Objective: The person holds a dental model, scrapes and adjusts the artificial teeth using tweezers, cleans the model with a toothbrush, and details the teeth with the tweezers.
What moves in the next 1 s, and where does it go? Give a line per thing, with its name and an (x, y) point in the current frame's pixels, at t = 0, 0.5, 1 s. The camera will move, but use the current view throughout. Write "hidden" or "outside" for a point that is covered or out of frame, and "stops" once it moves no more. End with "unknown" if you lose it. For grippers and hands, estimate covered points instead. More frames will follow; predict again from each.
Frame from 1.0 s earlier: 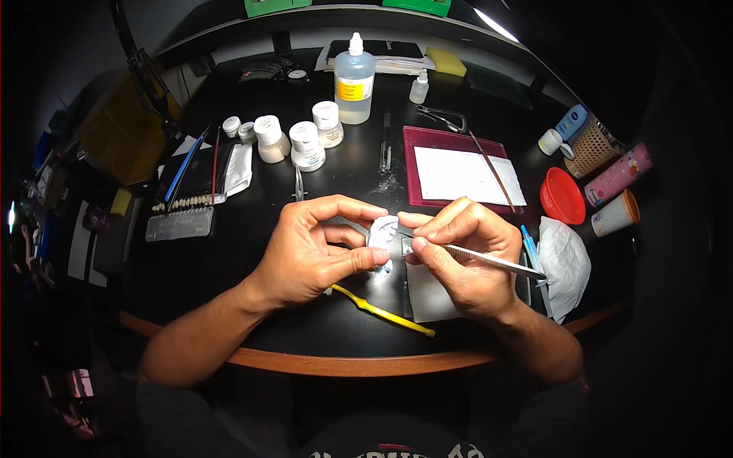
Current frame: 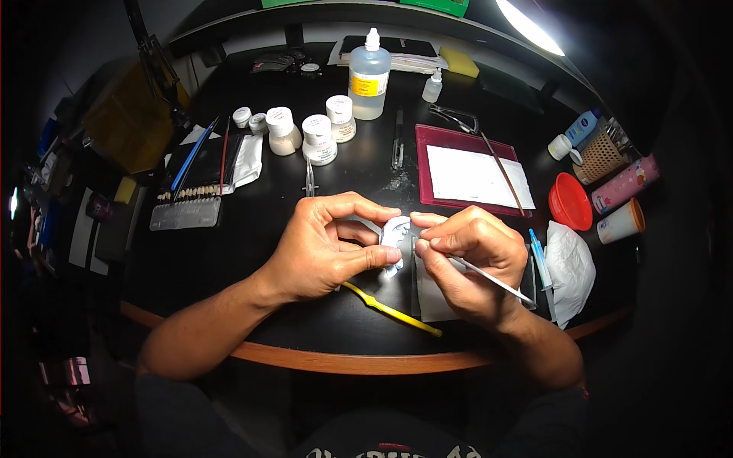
metal tweezers: (473, 268) (481, 253) (482, 249)

